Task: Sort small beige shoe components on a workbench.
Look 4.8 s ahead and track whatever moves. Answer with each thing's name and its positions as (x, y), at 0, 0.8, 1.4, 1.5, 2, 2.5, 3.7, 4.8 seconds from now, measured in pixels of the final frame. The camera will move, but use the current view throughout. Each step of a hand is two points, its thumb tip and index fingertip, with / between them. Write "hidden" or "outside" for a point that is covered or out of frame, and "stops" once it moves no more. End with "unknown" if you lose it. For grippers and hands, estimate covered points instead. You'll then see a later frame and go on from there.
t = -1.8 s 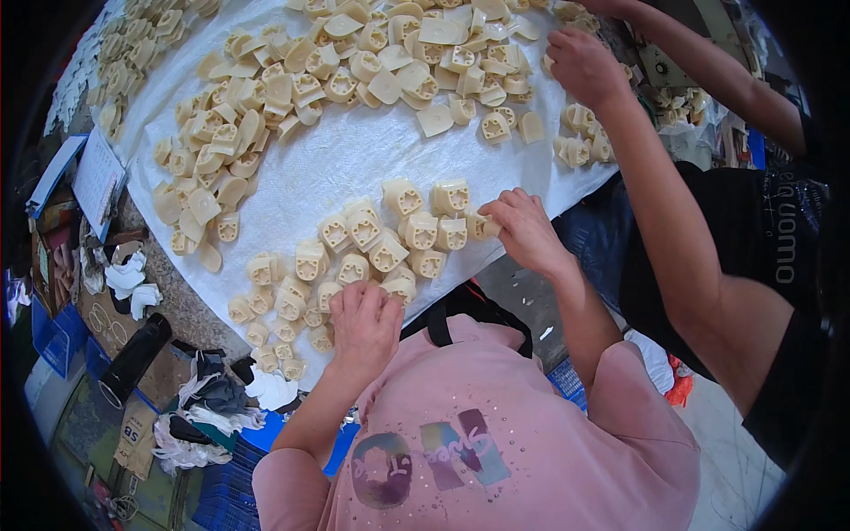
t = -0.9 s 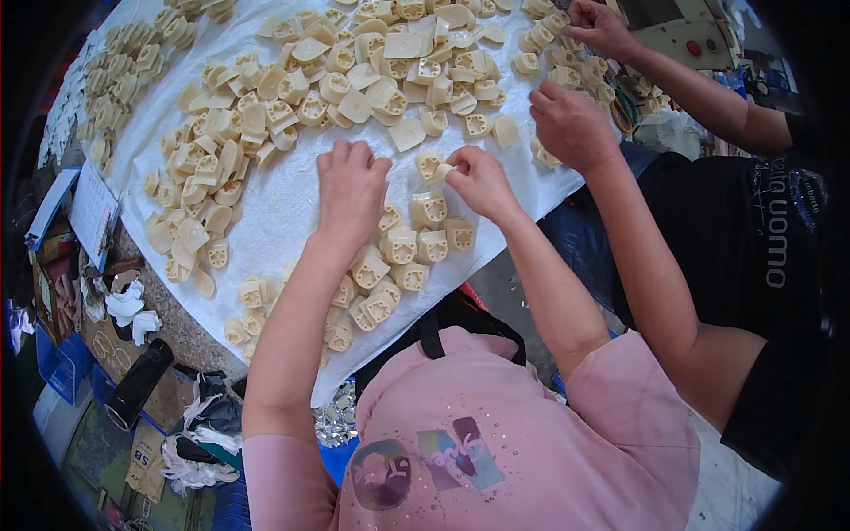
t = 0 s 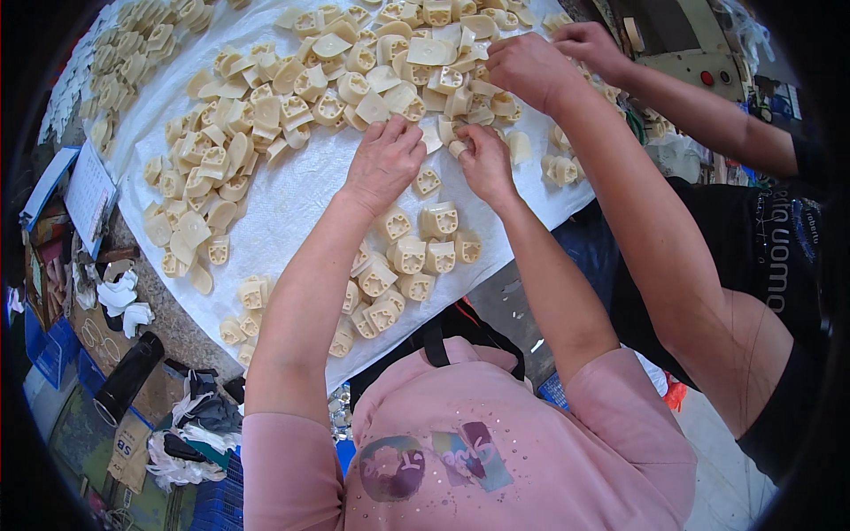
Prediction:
beige plastic heel piece: (428, 137) (357, 198) (363, 194) (363, 194) (363, 194) (363, 194) hidden hidden
beige plastic heel piece: (450, 130) (403, 187) (425, 182) (425, 182) (425, 182) (425, 182) (425, 182) hidden
left hand: (410, 158)/(413, 153) (347, 187)/(346, 179) (368, 125)/(357, 111) (365, 119)/(355, 107) (393, 187)/(392, 183) (353, 146)/(344, 142) (318, 226)/(323, 217) (320, 206)/(326, 179)
right hand: (460, 151)/(457, 132) (414, 196)/(402, 187) (420, 110)/(407, 99) (430, 121)/(419, 110) (452, 176)/(430, 154) (408, 116)/(416, 111) (434, 138)/(425, 122) (387, 198)/(373, 191)

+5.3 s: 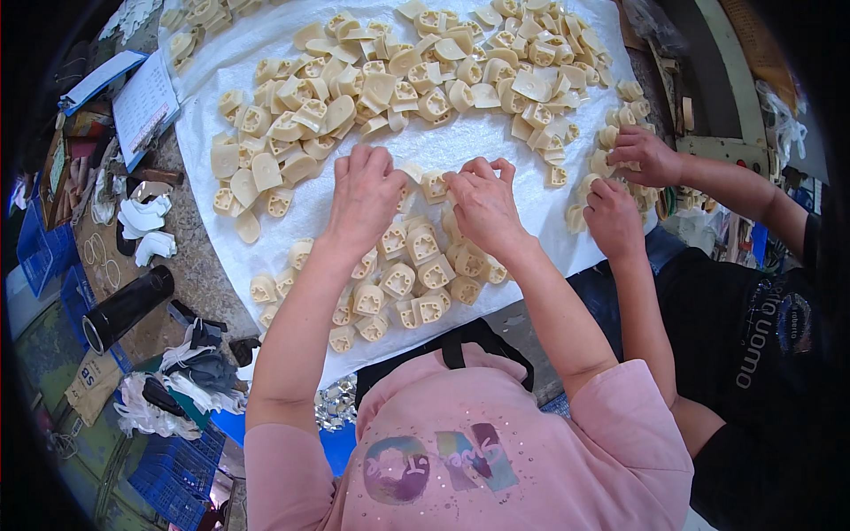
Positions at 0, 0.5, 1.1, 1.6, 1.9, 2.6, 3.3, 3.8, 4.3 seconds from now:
beige plastic heel piece: (408, 175) (397, 199) (397, 199) (397, 199) (397, 199) hidden hidden hidden hidden
beige plastic heel piece: hidden hidden hidden hidden (357, 176) (401, 187) (392, 202) hidden hidden
beige plastic heel piece: hidden hidden hidden hidden hidden (458, 129) (458, 129) (465, 143) (469, 145)
beige plastic heel piece: hidden hidden hidden hidden (475, 110) (478, 123) (481, 117) (488, 144) (500, 135)
left hand: (396, 196)/(400, 185) (394, 182)/(397, 162) (386, 211)/(394, 195) (375, 142)/(375, 129) (350, 188)/(350, 169) (386, 206)/(391, 181) (370, 183)/(375, 164) (440, 149)/(457, 128) (453, 157)/(443, 144)
right hand: (464, 198)/(452, 185) (464, 200)/(451, 184) (460, 170)/(449, 152) (447, 126)/(442, 114) (464, 149)/(463, 134) (472, 209)/(460, 189) (473, 152)/(472, 131) (487, 171)/(492, 150) (498, 156)/(496, 145)

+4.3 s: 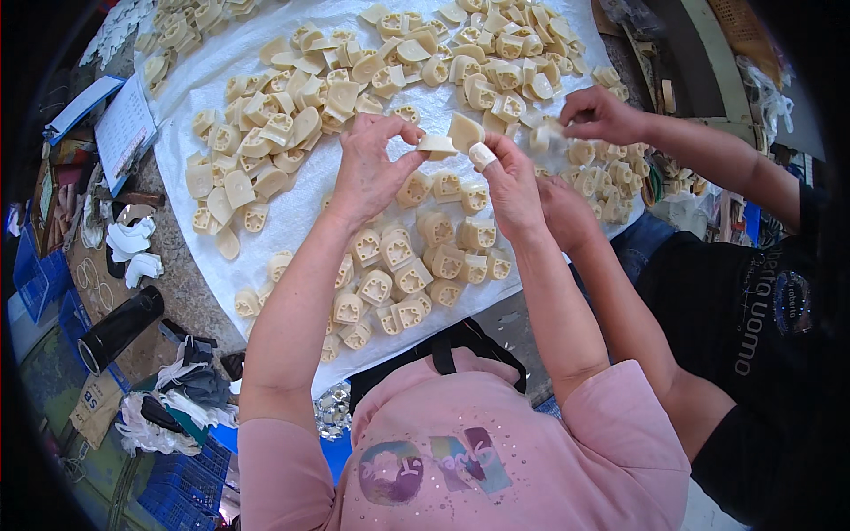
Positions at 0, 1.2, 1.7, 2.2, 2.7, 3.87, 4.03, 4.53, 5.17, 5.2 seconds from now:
beige plastic heel piece: (437, 145) (371, 204) stops
beige plastic heel piece: (465, 131) (411, 189) stops
beige plastic heel piece: (405, 117) (405, 117) (405, 117) (405, 117) (405, 117) (402, 118) (402, 113) (492, 249) hidden hidden
beige plastic heel piece: hidden hidden (371, 107) (405, 115) (489, 207) hidden hidden hidden hidden hidden
beige plastic heel piece: hidden (361, 125) (363, 122) (365, 120) (364, 115) (336, 206) stops
left hand: (420, 158)/(410, 146) (356, 224)/(363, 201) (360, 155)/(354, 144) (367, 140)/(350, 139) (358, 137)/(359, 137) (334, 228)/(329, 211) (327, 231)/(322, 214) (289, 226)/(284, 208) (317, 129)/(303, 116) (315, 127)/(302, 116)
right hand: (467, 153)/(464, 142) (436, 203)/(430, 183) (390, 127)/(389, 108) (405, 133)/(417, 116) (499, 217)/(490, 202) (410, 129)/(413, 123) (413, 125)/(415, 121) (503, 252)/(493, 238) (357, 120)/(361, 102) (354, 122)/(359, 103)

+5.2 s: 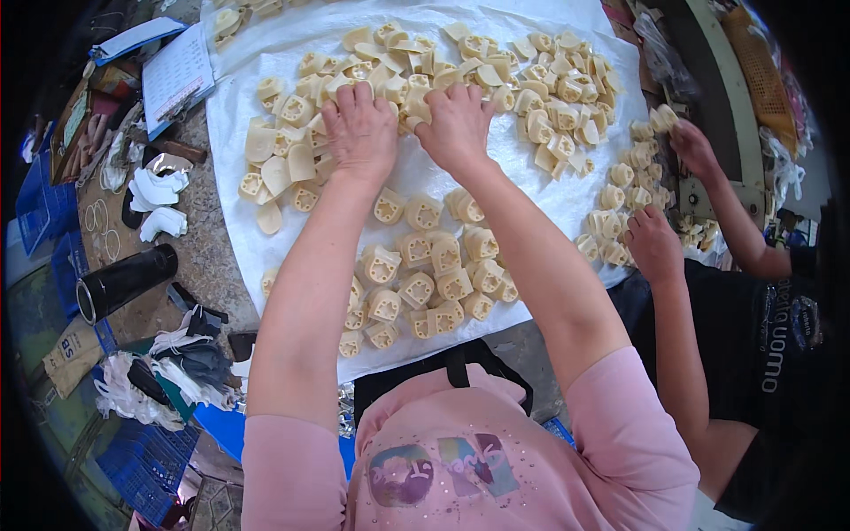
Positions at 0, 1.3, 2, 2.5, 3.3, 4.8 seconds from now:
beige plastic heel piece: hidden hidden (266, 199) (297, 222) (281, 243) (272, 250)
beige plastic heel piece: hidden hidden hidden (348, 142) (337, 167) (343, 219)
left hand: (384, 123)/(375, 109) (298, 185)/(296, 159) (263, 206)/(260, 195) (289, 235)/(287, 230) (272, 239)/(272, 234) (297, 282)/(283, 266)
right hand: (423, 128)/(431, 110) (411, 138)/(396, 132) (381, 207)/(371, 196) (365, 156)/(364, 140) (355, 177)/(353, 162) (350, 212)/(332, 202)

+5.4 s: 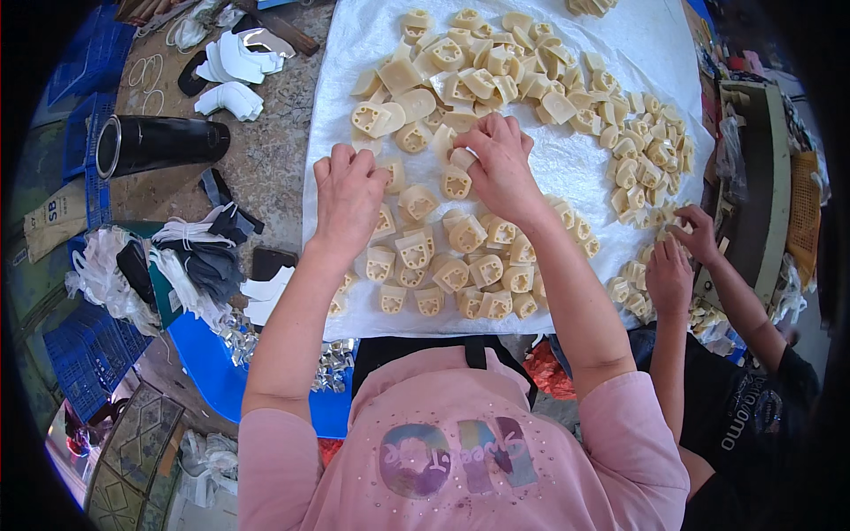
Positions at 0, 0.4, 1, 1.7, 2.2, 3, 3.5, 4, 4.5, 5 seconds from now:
beige plastic heel piece: hidden hidden hidden (384, 122) (334, 164) hidden hidden hidden hidden hidden
beige plastic heel piece: hidden hidden hidden hidden hidden (418, 151) (398, 167) hidden hidden hidden
beige plastic heel piece: hidden hidden hidden hidden (433, 79) (450, 135) (430, 156) hidden hidden hidden
beige plastic heel piece: hidden hidden hidden hidden (359, 118) (359, 118) (359, 118) (358, 118) (329, 118) (353, 157)
left hand: (376, 190)/(383, 180) (384, 178)/(391, 167) (405, 141)/(413, 132) (375, 128)/(374, 116) (321, 169)/(316, 153) (418, 170)/(406, 142) (394, 173)/(381, 161) (351, 141)/(339, 126) (336, 135)/(325, 122) (346, 179)/(345, 154)
right hand: (472, 164)/(456, 150) (450, 172)/(441, 167) (438, 173)/(436, 171) (425, 142)/(408, 107) (432, 105)/(443, 68) (457, 159)/(456, 119) (456, 164)/(439, 139) (396, 141)/(391, 129) (379, 149)/(375, 142) (404, 114)/(405, 104)

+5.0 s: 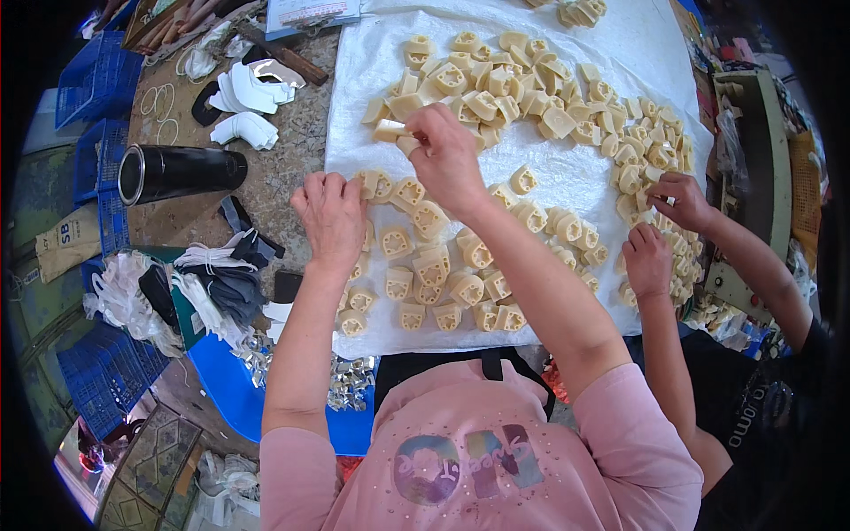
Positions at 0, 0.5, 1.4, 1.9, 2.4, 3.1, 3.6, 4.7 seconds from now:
beige plastic heel piece: (365, 185) (377, 183) (383, 184) (383, 184) (383, 184) hidden hidden hidden
beige plastic heel piece: (390, 130) (440, 179) (467, 201) stops
beige plastic heel piece: hidden hidden hidden hidden (498, 129) (523, 181) stops
left hand: (359, 205)/(357, 181) (374, 208)/(370, 191) (401, 115)/(409, 110) (385, 132)/(378, 126) (399, 224)/(403, 217) (467, 117)/(475, 98) (439, 213)/(444, 194) (437, 137)/(432, 127)
right hand: (410, 141)/(411, 132) (453, 202)/(449, 191) (507, 153)/(503, 147) (510, 234)/(502, 221) (506, 129)/(510, 111) (545, 196)/(534, 191) (557, 138)/(560, 132) (547, 140)/(547, 126)

